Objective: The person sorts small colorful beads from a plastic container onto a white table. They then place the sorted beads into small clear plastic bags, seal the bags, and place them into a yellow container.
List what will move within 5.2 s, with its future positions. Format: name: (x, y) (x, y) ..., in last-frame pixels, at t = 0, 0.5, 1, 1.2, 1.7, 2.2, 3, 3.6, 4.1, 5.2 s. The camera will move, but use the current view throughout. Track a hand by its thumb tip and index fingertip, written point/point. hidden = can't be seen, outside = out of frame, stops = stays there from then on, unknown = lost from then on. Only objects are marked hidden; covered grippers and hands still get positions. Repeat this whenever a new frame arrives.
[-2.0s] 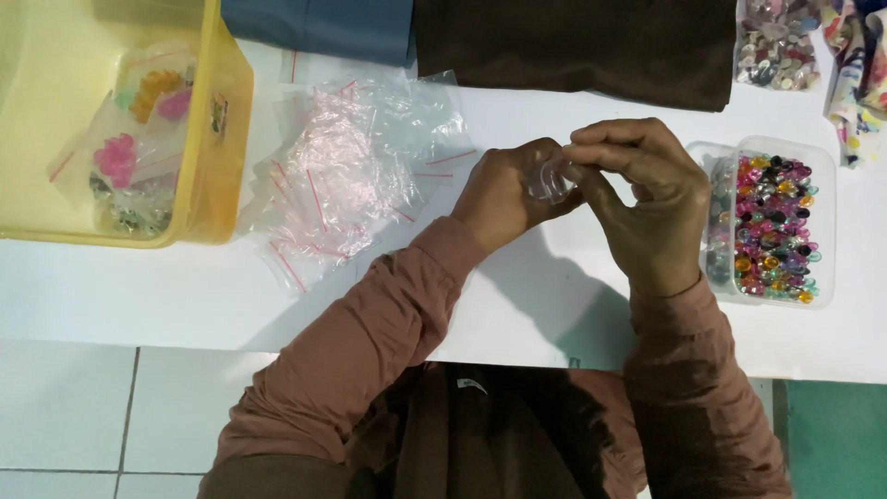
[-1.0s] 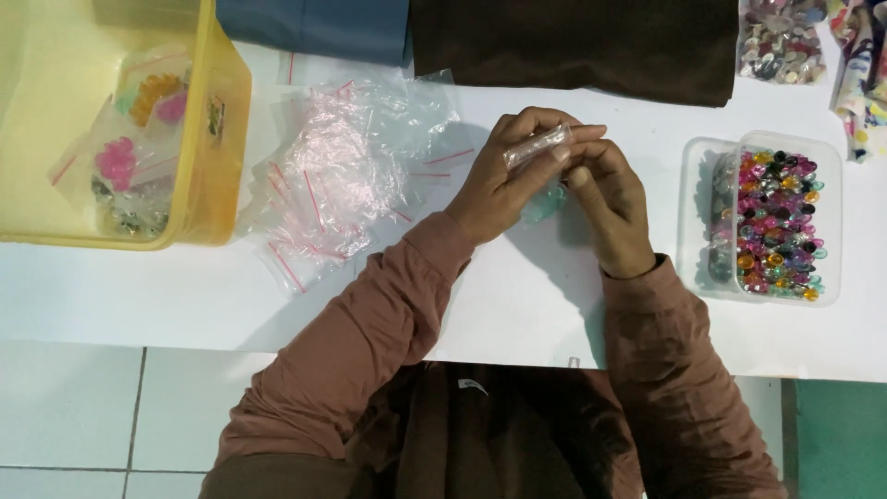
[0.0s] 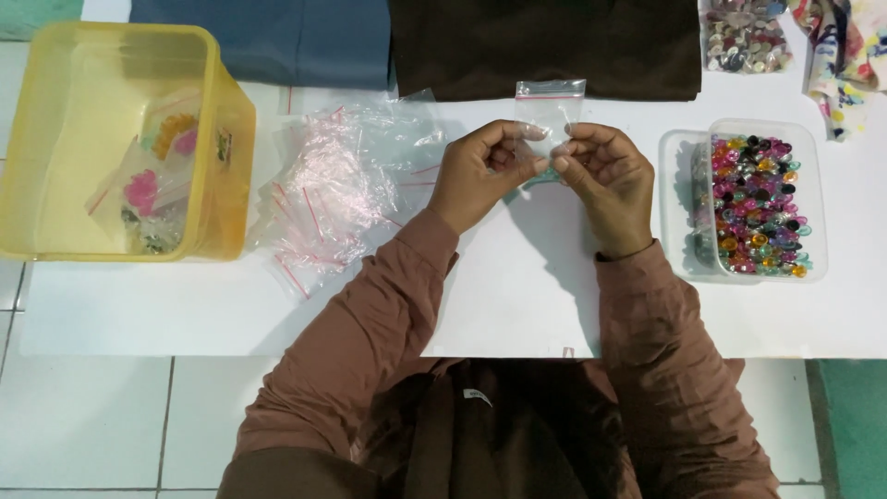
small zip bag of teal beads: (547, 134) (524, 145) (532, 173) (537, 167) (533, 172) (530, 173) (526, 170) (462, 149) (156, 174) (156, 174)
left hand: (548, 165)/(540, 134) (517, 123)/(521, 120) (549, 151)/(544, 149) (542, 145)/(541, 140) (541, 150)/(540, 146) (541, 147)/(538, 145) (537, 142)/(532, 122) (419, 133)/(422, 109) (75, 134)/(12, 80) (671, 288)/(727, 245)
right hand: (553, 158)/(569, 130) (547, 160)/(556, 139) (562, 150)/(562, 138) (567, 147)/(565, 139) (563, 151)/(561, 148) (557, 154)/(554, 149) (519, 192)/(524, 175) (470, 168)/(472, 162) (107, 188)/(62, 106) (795, 173)/(784, 141)

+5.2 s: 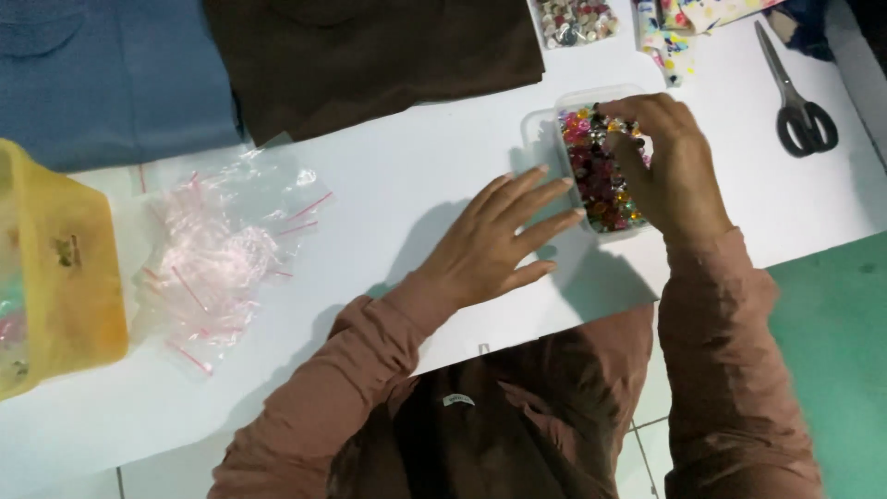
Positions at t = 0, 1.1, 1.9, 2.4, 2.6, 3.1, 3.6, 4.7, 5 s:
left hand: (554, 261)/(578, 215) (570, 268)/(614, 219) (570, 153)/(580, 163) (583, 141)/(614, 123) (601, 144)/(593, 152) (605, 155)/(621, 147) (622, 118)/(629, 107) (608, 107)/(627, 96) (624, 136)/(637, 113)
right hand: (621, 134)/(601, 110) (592, 128)/(575, 103) (633, 145)/(609, 130) (631, 125)/(619, 106) (640, 159)/(635, 150) (643, 177)/(628, 162) (620, 146)/(626, 131) (613, 184)/(608, 173) (599, 198)/(590, 184)

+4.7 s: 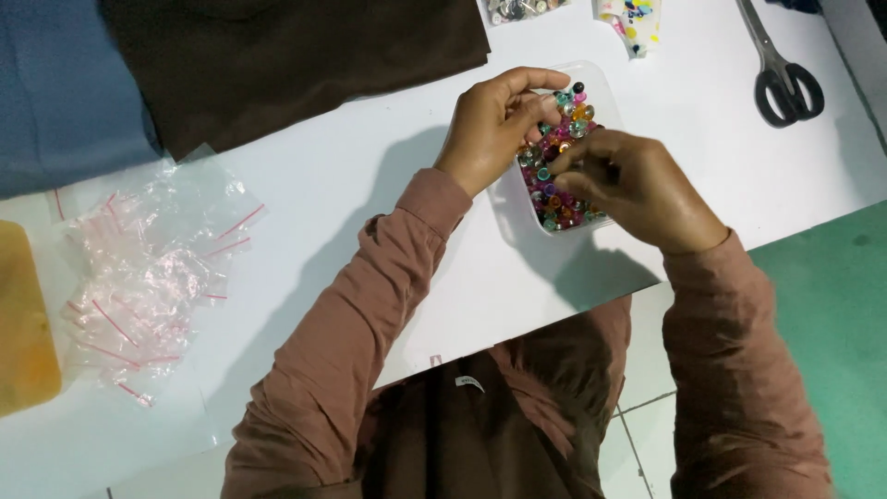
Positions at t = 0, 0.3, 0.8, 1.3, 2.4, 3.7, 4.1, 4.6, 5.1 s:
left hand: (545, 99)/(567, 85) (568, 129)/(581, 103) (504, 140)/(523, 149) (538, 125)/(550, 119) (363, 202)/(374, 188) (523, 144)/(560, 123) (593, 150)/(589, 108) (566, 139)/(590, 103) (376, 171)/(386, 142)
right hand: (557, 185)/(553, 172) (547, 199)/(537, 184) (577, 158)/(575, 159) (580, 115)/(574, 105) (387, 221)/(377, 198) (585, 144)/(584, 121) (589, 137)/(587, 119) (607, 129)/(597, 111) (536, 155)/(524, 142)

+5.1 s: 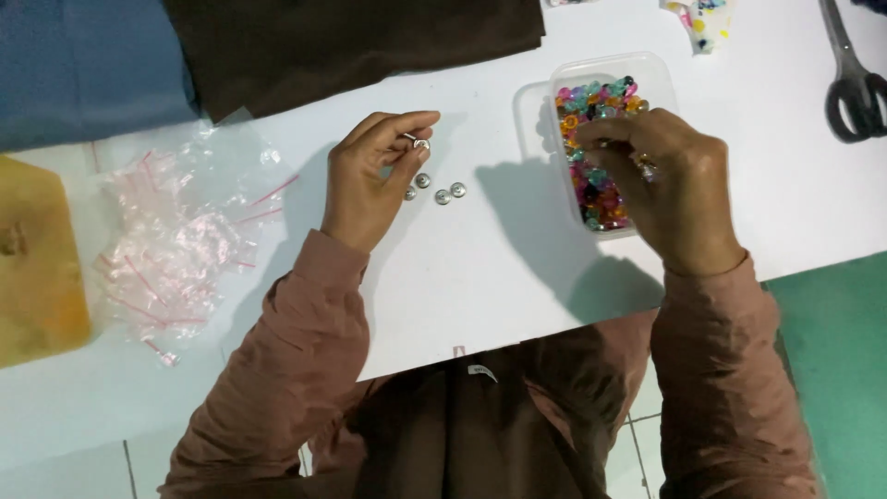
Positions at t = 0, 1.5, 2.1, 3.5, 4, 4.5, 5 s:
round gray bead: (423, 180) (423, 180) (423, 180) (423, 180) (423, 180) (423, 180) (407, 158)
round gray bead: (409, 193) (409, 193) (409, 193) (409, 193) (409, 193) (409, 193) (405, 174)
round gray bead: (442, 197) (442, 197) (442, 197) (400, 181) (394, 175) (419, 175) (410, 179)
round gray bead: (457, 190) (457, 190) (443, 188) hidden (413, 177) (429, 171) (417, 175)
round gray bead: hidden hidden (374, 163) (374, 163) (387, 163) (398, 163) (394, 168)
left hand: (419, 149)/(434, 119) (365, 172)/(390, 144) (365, 173)/(390, 146) (351, 171)/(379, 142) (343, 160)/(351, 127) (371, 179)/(383, 152) (380, 176)/(393, 149)
right hand: (593, 147)/(584, 132) (429, 174)/(425, 163) (426, 184)/(429, 180) (406, 187)/(395, 176) (408, 189)/(392, 155) (429, 180)/(407, 146) (423, 184)/(399, 154)

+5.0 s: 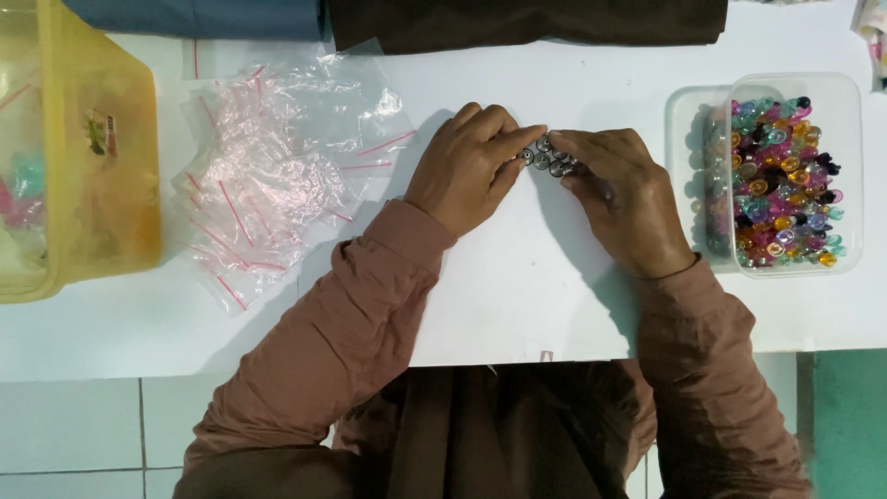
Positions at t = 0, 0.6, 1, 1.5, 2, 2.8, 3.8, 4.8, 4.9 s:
left hand: (517, 156)/(544, 131) (532, 179)/(550, 162) (531, 171)/(551, 152) (528, 173)/(555, 129) (527, 171)/(559, 132) (528, 170)/(560, 130) (527, 169)/(558, 129) (524, 177)/(562, 123) (522, 176)/(560, 119)
right hand: (565, 177)/(555, 138) (568, 173)/(568, 165) (588, 160)/(585, 152) (551, 183)/(552, 153) (587, 164)/(577, 148) (568, 180)/(564, 142) (586, 170)/(577, 143) (553, 193)/(548, 149) (552, 192)/(546, 150)

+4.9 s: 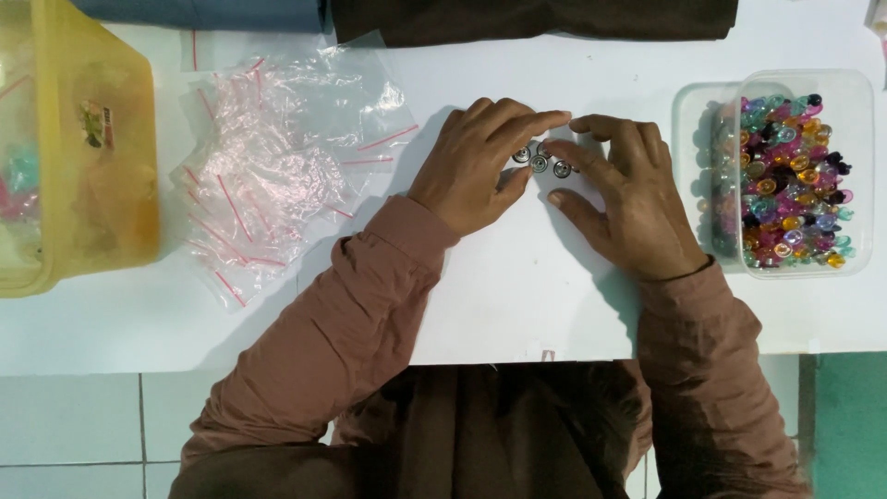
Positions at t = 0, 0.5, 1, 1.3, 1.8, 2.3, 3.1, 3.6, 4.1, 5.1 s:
round gray bead: (521, 154) (521, 154) (524, 157) (527, 158) (528, 159) (529, 160) (547, 153) (545, 158) hidden hidden
left hand: (526, 171)/(566, 114) (517, 159)/(557, 109) (522, 162)/(562, 118) (524, 160)/(565, 118) (533, 155)/(562, 127) (540, 174)/(567, 128) (556, 159)/(572, 141) (540, 131)/(569, 133) (552, 147)/(571, 140) (565, 251)/(608, 155)
right hand: (556, 188)/(551, 145) (549, 193)/(539, 164) (569, 179)/(566, 143) (600, 164)/(574, 138) (628, 150)/(603, 124) (605, 154)/(579, 142) (609, 150)/(597, 144) (615, 147)/(603, 130) (606, 148)/(599, 126) (561, 177)/(611, 125)

